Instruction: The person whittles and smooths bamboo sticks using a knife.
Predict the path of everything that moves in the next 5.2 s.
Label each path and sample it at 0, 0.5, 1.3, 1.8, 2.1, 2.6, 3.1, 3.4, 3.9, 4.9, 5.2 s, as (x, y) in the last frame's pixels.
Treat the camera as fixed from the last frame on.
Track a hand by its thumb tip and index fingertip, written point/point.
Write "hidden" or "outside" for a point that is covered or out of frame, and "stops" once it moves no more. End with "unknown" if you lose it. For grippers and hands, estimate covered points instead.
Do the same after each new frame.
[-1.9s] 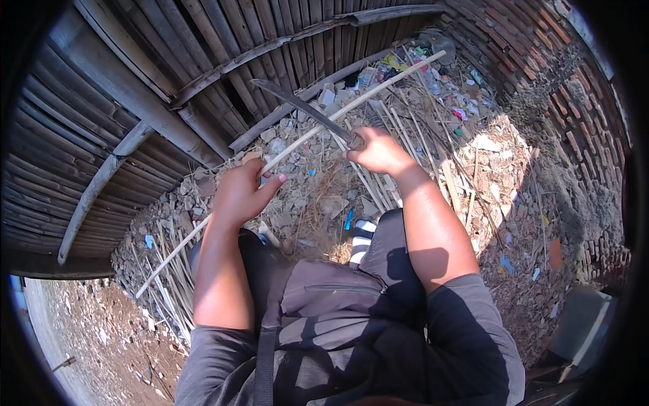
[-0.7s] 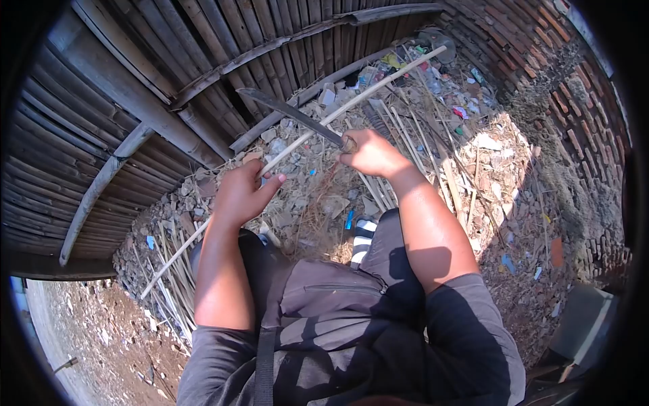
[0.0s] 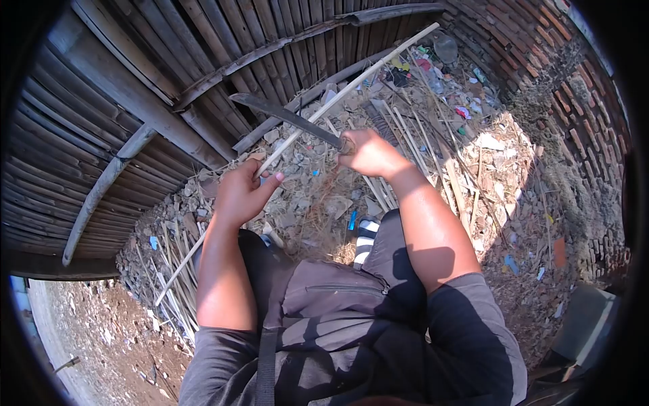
long dark knife: (291, 118) (320, 100) (276, 135) (280, 137) (334, 82) (297, 115) (280, 143) (331, 95) (292, 130) (295, 135) (296, 138)
long thin bamboo stick: (287, 143) (285, 149) (294, 149) (292, 148) (285, 149) (288, 149) (287, 154) (284, 154) (285, 156) (286, 160) (284, 164)
right hand: (338, 159)/(342, 141) (354, 152)/(360, 134) (336, 165)/(336, 142) (337, 168)/(342, 152) (355, 140)/(367, 122) (345, 157)/(351, 136) (335, 173)/(337, 151) (359, 147)/(369, 125) (341, 169)/(343, 149) (345, 173)/(345, 156) (345, 175)/(345, 154)

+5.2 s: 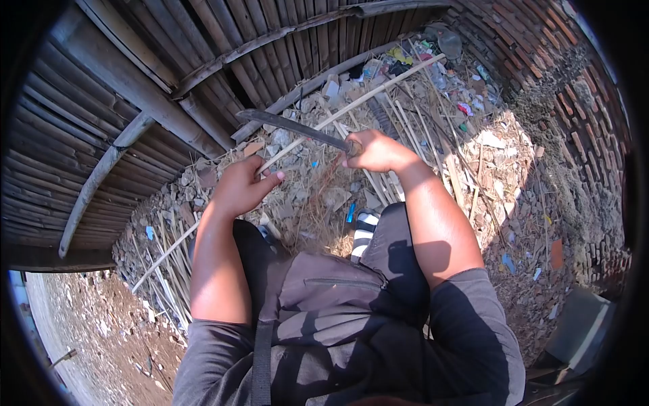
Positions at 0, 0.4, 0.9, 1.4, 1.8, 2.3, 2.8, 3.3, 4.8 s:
long dark knife: (296, 128) (301, 136) (303, 138) (305, 124) (310, 115) (308, 113) (303, 119) (299, 127) (293, 158)
long thin bamboo stick: (283, 153) (275, 163) (276, 164) (281, 161) (278, 158) (281, 155) (280, 157) (278, 159) (277, 180)
left hand: (283, 176)/(262, 176) (286, 179)/(264, 176) (289, 180)/(266, 176) (286, 178)/(266, 176) (285, 177)/(262, 174) (285, 176)/(263, 174) (285, 175)/(264, 174) (284, 177)/(263, 173) (294, 191)/(275, 182)
right hand: (345, 166)/(346, 145) (346, 171)/(348, 151) (346, 171)/(348, 151) (348, 160)/(350, 137) (352, 152)/(356, 127) (352, 151)/(355, 128) (349, 155)/(352, 136) (347, 160)/(348, 134) (341, 177)/(341, 159)

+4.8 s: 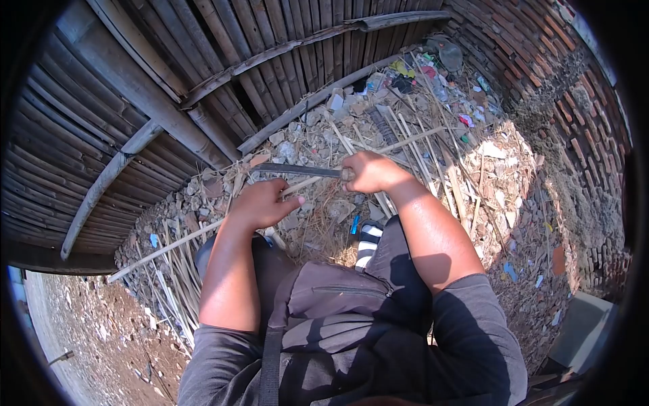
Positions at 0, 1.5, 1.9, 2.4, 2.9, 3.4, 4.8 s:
long dark knife: (300, 171) (289, 155) (316, 120) (309, 123) (304, 134) (299, 145) (297, 160)
long thin bamboo stick: (285, 192) (297, 161) (294, 151) (292, 155) (289, 161) (284, 169) (287, 183)
left hand: (302, 203)/(283, 193) (295, 180)/(274, 182) (290, 176)/(270, 179) (293, 179)/(272, 179) (296, 181)/(274, 181) (297, 186)/(274, 182) (301, 194)/(280, 190)
right hand: (348, 189)/(347, 172) (343, 175)/(346, 158) (360, 161)/(362, 140) (355, 164)/(357, 144) (348, 171)/(350, 152) (344, 177)/(348, 159) (343, 186)/(345, 167)

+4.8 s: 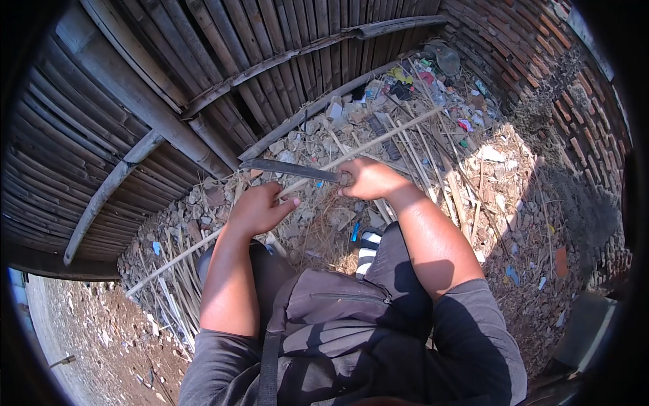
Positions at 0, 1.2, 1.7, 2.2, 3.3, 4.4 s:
long dark knife: (295, 170) (301, 139) (294, 147) (290, 151) (297, 151) (299, 159)
long thin bamboo stick: (285, 192) (291, 167) (293, 163) (293, 162) (291, 167) (280, 182)
left hand: (299, 203)/(279, 199) (290, 191)/(270, 192) (290, 189)/(271, 190) (288, 188)/(270, 190) (290, 190)/(271, 192) (291, 195)/(271, 193)
right hand: (341, 194)/(342, 175) (347, 173)/(352, 157) (345, 176)/(347, 159) (344, 177)/(346, 158) (345, 180)/(347, 162) (345, 185)/(348, 166)

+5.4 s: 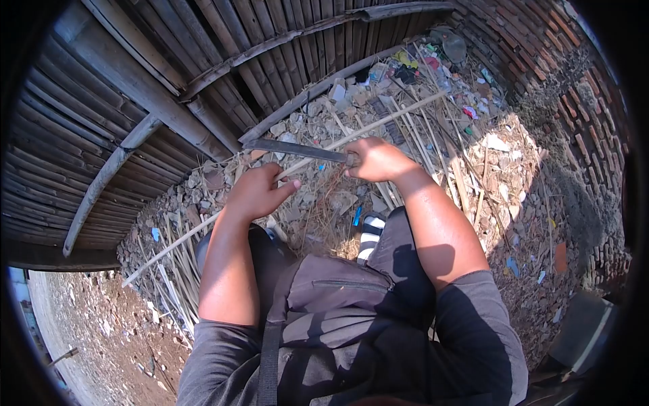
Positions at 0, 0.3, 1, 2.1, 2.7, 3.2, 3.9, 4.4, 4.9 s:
long dark knife: (300, 150) (299, 154) (297, 142) (290, 141) (299, 123) (318, 108) (319, 112) (300, 133) (299, 137)
long thin bamboo stick: (281, 176) (288, 176) (292, 152) (294, 142) (291, 142) (292, 138) (288, 141) (290, 147) (284, 157)
left hand: (299, 184)/(278, 178) (301, 187)/(282, 182) (291, 174)/(272, 173) (291, 170)/(273, 167) (290, 169)/(272, 166) (288, 169)/(270, 165) (286, 169)/(268, 166) (290, 170)/(271, 170) (290, 175)/(275, 170)
right hand: (348, 174)/(350, 156) (349, 176)/(347, 156) (345, 169)/(349, 149) (345, 168)/(342, 145) (346, 160)/(349, 140) (360, 149)/(363, 128) (358, 150)/(365, 132) (348, 164)/(351, 146) (349, 168)/(348, 150)

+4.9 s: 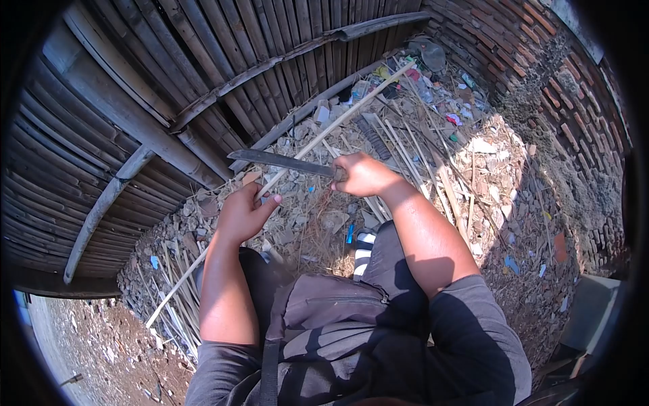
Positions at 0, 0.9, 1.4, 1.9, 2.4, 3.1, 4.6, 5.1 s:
long dark knife: (285, 162) (286, 165) (286, 166) (290, 145) (311, 119) (321, 113) (282, 140) (326, 100)
long thin bamboo stick: (272, 183) (270, 189) (270, 189) (278, 168) (275, 162) (283, 163) (282, 163) (278, 166)
right hand: (335, 188)/(333, 171) (335, 192)/(335, 174) (336, 192)/(333, 172) (340, 177)/(343, 159) (349, 164)/(354, 145) (351, 162)/(358, 148) (334, 174)/(336, 161) (349, 152)/(359, 138)

